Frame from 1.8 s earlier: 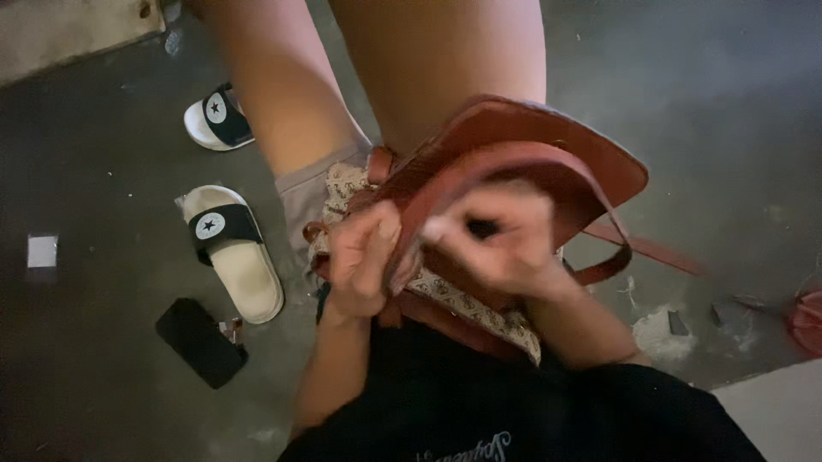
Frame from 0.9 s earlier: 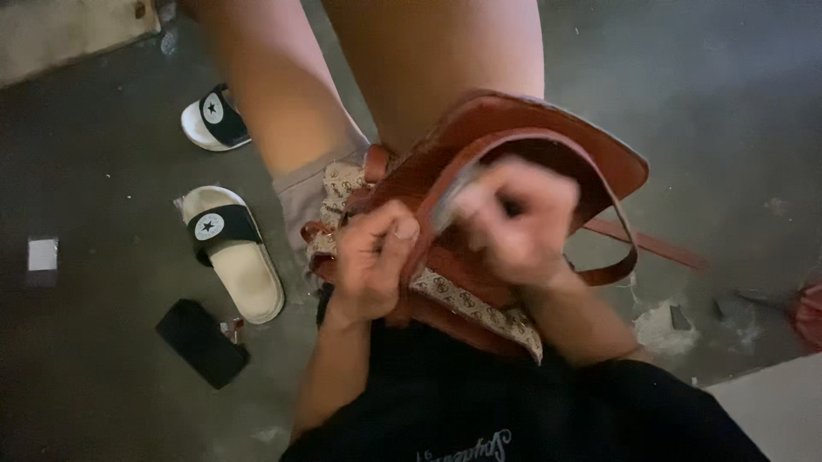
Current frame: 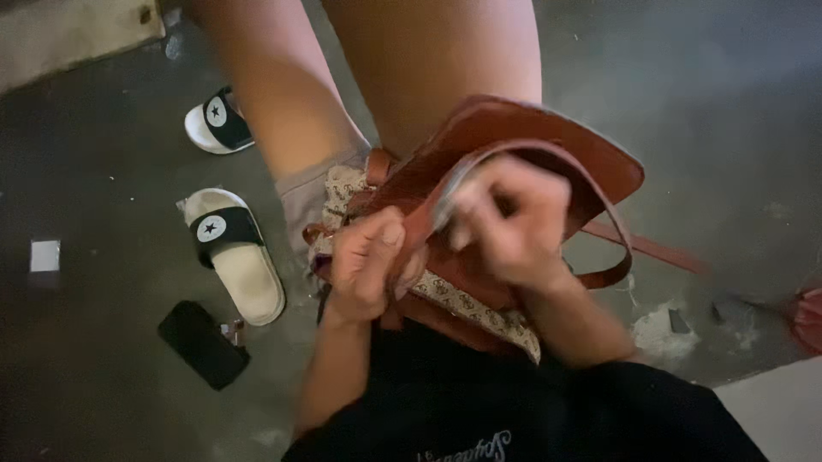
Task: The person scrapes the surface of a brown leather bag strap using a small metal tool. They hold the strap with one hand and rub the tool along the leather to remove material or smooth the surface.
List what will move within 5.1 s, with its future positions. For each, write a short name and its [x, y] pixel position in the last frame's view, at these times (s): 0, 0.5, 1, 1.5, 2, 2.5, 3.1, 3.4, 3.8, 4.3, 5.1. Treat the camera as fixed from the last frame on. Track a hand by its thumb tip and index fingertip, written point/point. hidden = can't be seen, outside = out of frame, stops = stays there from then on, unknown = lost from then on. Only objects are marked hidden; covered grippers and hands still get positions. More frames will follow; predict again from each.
small flat gray scraping tool: [450, 199] [456, 186] [447, 259] [447, 211] [446, 210] [483, 177] hidden hidden hidden [423, 244] [549, 242]
left hand: [401, 218]/[398, 270] [390, 221]/[397, 272] [392, 225]/[404, 241] [417, 215]/[428, 245] [406, 207]/[413, 244] [414, 214]/[415, 252] [404, 211]/[412, 251] [400, 203]/[407, 243] [403, 204]/[406, 240] [399, 205]/[410, 245] [399, 211]/[408, 249]
right hand: [449, 188]/[455, 215] [456, 179]/[456, 209] [427, 263]/[451, 274] [446, 198]/[456, 232] [416, 221]/[431, 257] [471, 185]/[443, 225] [505, 175]/[464, 217] [465, 265]/[457, 265] [451, 295]/[420, 289] [429, 241]/[435, 223] [558, 278]/[531, 249]

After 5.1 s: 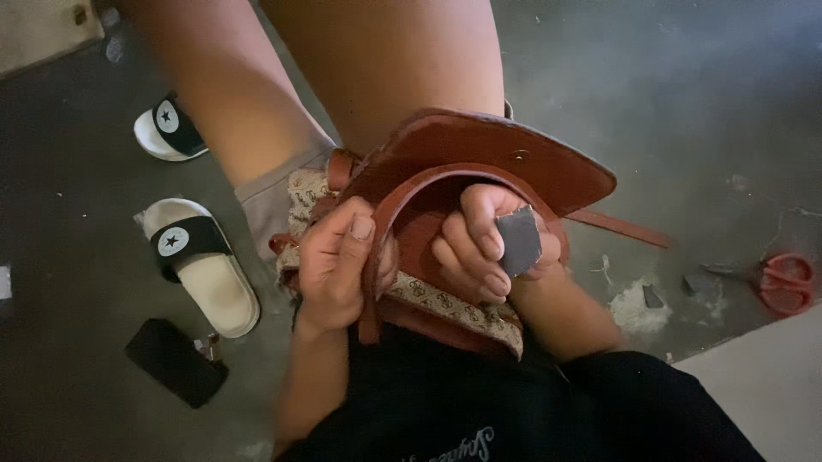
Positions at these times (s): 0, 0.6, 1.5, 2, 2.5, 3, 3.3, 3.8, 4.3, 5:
small flat gray scraping tool: [518, 241] [514, 244] [398, 256] [410, 236] [407, 231] [400, 236] [396, 246] [394, 247] [408, 234] [412, 290]
left hand: [364, 216]/[378, 255] [371, 215]/[385, 255] [374, 213]/[384, 253] [385, 221]/[388, 266] [380, 216]/[386, 263] [376, 218]/[383, 264] [375, 210]/[385, 259] [375, 218]/[378, 259] [372, 218]/[377, 264] [374, 226]/[375, 267]
right hand: [530, 279]/[501, 250] [533, 263]/[494, 250] [396, 266]/[414, 246] [409, 237]/[430, 232] [402, 230]/[424, 223] [399, 244]/[418, 234] [384, 254]/[400, 244] [398, 249]/[410, 241] [394, 236]/[417, 233] [404, 302]/[420, 287]

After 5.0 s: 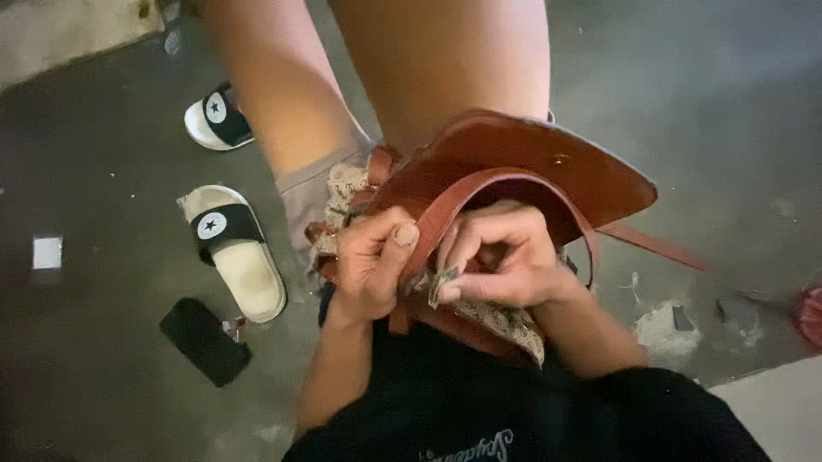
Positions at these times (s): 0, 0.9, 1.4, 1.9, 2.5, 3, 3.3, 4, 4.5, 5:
small flat gray scraping tool: [443, 285] [430, 261] [436, 250] [448, 229] [443, 229] [419, 257] [452, 208] [415, 264] [451, 214] [419, 269]
left hand: [409, 221]/[406, 261] [413, 216]/[407, 260] [408, 218]/[404, 261] [409, 219]/[404, 262] [408, 206]/[405, 256] [417, 213]/[406, 264] [421, 208]/[416, 265] [420, 207]/[409, 253] [418, 203]/[417, 260] [418, 213]/[411, 256]
right hand: [435, 296]/[451, 283] [415, 265]/[437, 251] [430, 255]/[450, 264] [443, 227]/[459, 252] [438, 232]/[455, 246] [408, 256]/[436, 266] [453, 204]/[463, 227] [408, 265]/[437, 276] [442, 211]/[461, 239] [414, 266]/[438, 278]

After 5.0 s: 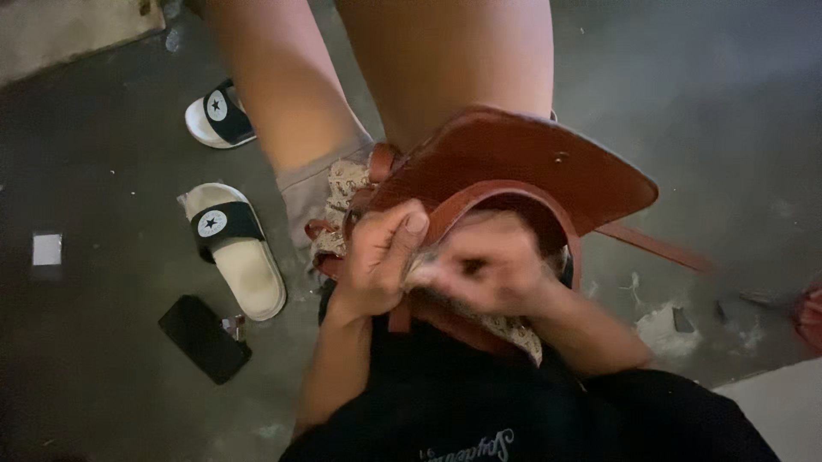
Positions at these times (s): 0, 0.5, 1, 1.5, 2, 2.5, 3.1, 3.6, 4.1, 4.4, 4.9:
small flat gray scraping tool: [420, 267] [447, 231] [437, 251] [453, 222] [495, 237] [469, 221] [453, 221] [461, 213] [430, 244] [454, 213] [466, 246]
left hand: [419, 211]/[412, 255] [417, 210]/[410, 256] [416, 214]/[405, 264] [403, 205]/[403, 255] [414, 212]/[411, 266] [417, 209]/[414, 265] [414, 209]/[405, 258] [412, 209]/[408, 259] [406, 203]/[400, 252] [413, 206]/[415, 261] [400, 210]/[400, 265]
right hand: [415, 265]/[439, 276] [454, 227]/[469, 242] [428, 252]/[449, 266] [453, 219]/[464, 245] [496, 238]/[505, 248] [468, 221]/[474, 240] [442, 219]/[449, 237] [453, 208]/[462, 240] [423, 242]/[447, 265] [452, 207]/[465, 243] [446, 245]/[461, 267]

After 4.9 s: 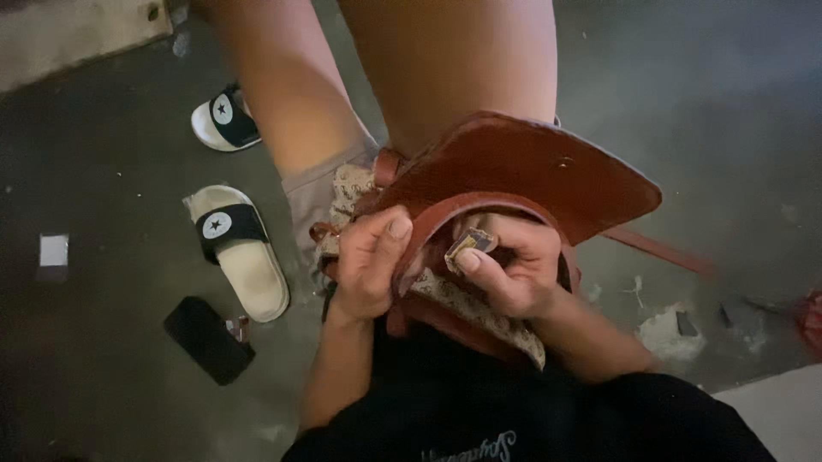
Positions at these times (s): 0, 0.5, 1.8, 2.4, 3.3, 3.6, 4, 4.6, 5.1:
small flat gray scraping tool: [470, 248] [439, 276] [443, 264] [451, 247] [432, 256] [437, 258] [444, 272] [448, 262] [461, 265]
left hand: [405, 212]/[404, 265] [404, 210]/[408, 261] [424, 239]/[405, 270] [427, 229]/[406, 272] [411, 224]/[401, 265] [419, 222]/[404, 265] [417, 231]/[403, 267] [425, 237]/[406, 274] [437, 245]/[409, 272]
right hand: [451, 247]/[465, 268] [442, 277]/[452, 260] [437, 253]/[447, 256] [444, 235]/[455, 245] [435, 238]/[442, 254] [429, 247]/[440, 255] [441, 271]/[456, 265] [450, 228]/[460, 247] [456, 256]/[466, 256]

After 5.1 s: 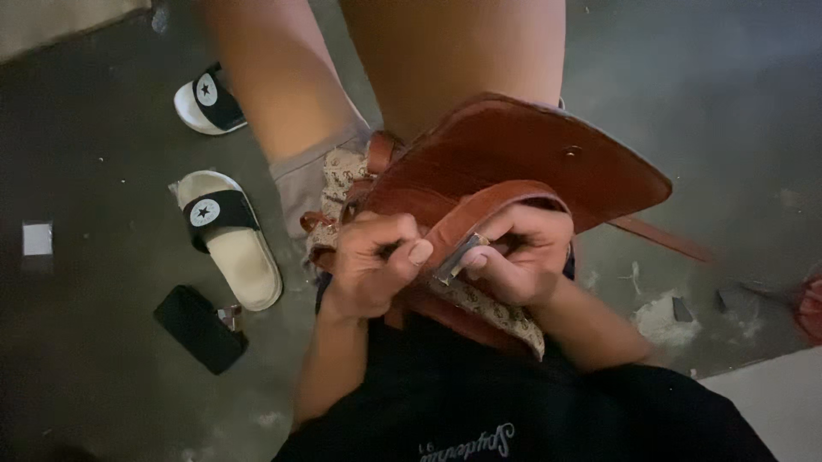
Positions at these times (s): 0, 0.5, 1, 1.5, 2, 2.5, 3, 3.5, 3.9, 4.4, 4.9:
small flat gray scraping tool: [457, 259] [445, 264] [456, 264] [456, 257] [460, 282] [439, 276] [427, 279] [476, 268] [462, 282] [442, 269] [438, 261]
left hand: [432, 238]/[403, 267] [425, 242]/[396, 270] [434, 244]/[403, 273] [433, 248]/[400, 272] [429, 244]/[400, 272] [432, 243]/[405, 274] [420, 239]/[395, 271] [427, 237]/[396, 268] [416, 233]/[397, 271] [421, 209]/[409, 263] [434, 216]/[418, 257]
right hand: [452, 251]/[463, 250] [428, 261]/[442, 261] [448, 244]/[465, 244] [438, 244]/[449, 247] [439, 281]/[463, 274] [431, 267]/[449, 263] [419, 270]/[434, 272] [473, 254]/[478, 259] [455, 279]/[472, 278] [445, 271]/[457, 266] [435, 254]/[451, 255]

